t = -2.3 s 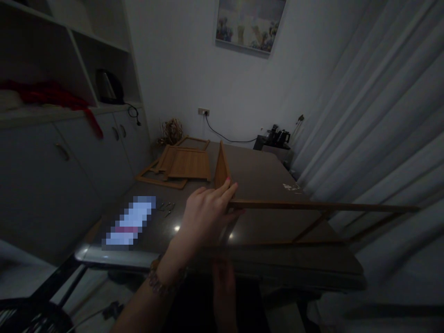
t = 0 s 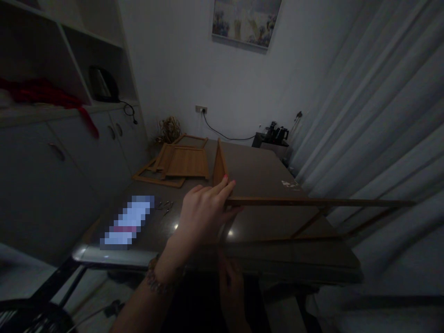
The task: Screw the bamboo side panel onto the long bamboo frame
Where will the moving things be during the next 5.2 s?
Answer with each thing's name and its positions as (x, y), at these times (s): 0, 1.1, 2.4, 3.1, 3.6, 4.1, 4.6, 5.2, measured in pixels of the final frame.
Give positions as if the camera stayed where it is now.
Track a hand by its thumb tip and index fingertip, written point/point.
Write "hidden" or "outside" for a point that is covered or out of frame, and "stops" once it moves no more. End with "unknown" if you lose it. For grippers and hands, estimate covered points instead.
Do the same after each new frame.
right hand: (222, 266)/(218, 252) (223, 272)/(217, 260) (220, 260)/(214, 270) (215, 270)/(212, 262) (220, 262)/(217, 252) (223, 262)/(219, 251) (228, 261)/(220, 253) (226, 258)/(222, 254)

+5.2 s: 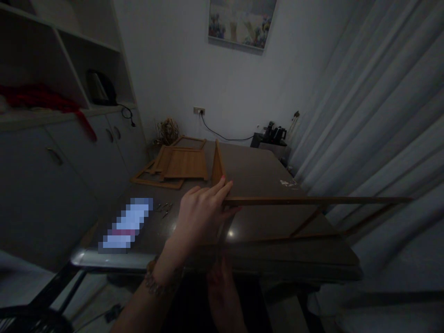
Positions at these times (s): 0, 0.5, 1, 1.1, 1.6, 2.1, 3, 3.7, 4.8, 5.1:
right hand: (225, 259)/(222, 255) (219, 261)/(216, 260) (216, 263)/(219, 258) (218, 261)/(221, 258) (222, 260)/(221, 256) (219, 260)/(222, 257) (218, 266)/(217, 262) (222, 260)/(216, 262) (219, 266)/(219, 259) (218, 264)/(218, 261)

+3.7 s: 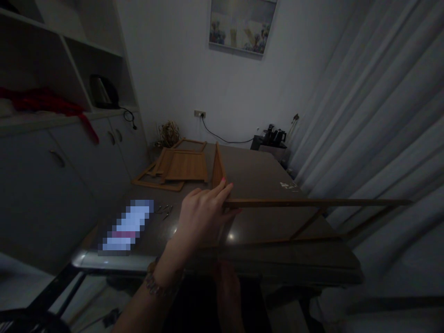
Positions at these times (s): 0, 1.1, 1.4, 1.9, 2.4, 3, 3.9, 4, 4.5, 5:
right hand: (222, 263)/(216, 264) (220, 269)/(219, 262) (218, 266)/(219, 263) (220, 265)/(220, 259) (219, 266)/(217, 264) (222, 265)/(218, 264) (223, 266)/(219, 259) (223, 265)/(221, 257) (220, 266)/(223, 256) (219, 267)/(219, 261)

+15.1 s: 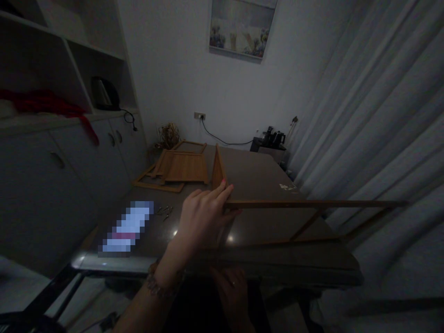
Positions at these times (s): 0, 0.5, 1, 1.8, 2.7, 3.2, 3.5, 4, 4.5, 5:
right hand: (218, 279)/(211, 269) (218, 276)/(211, 266) (225, 276)/(219, 268) (221, 274)/(218, 266) (216, 276)/(211, 269) (222, 273)/(219, 264) (219, 278)/(215, 272) (219, 274)/(211, 269) (216, 278)/(213, 266) (222, 268)/(220, 256)

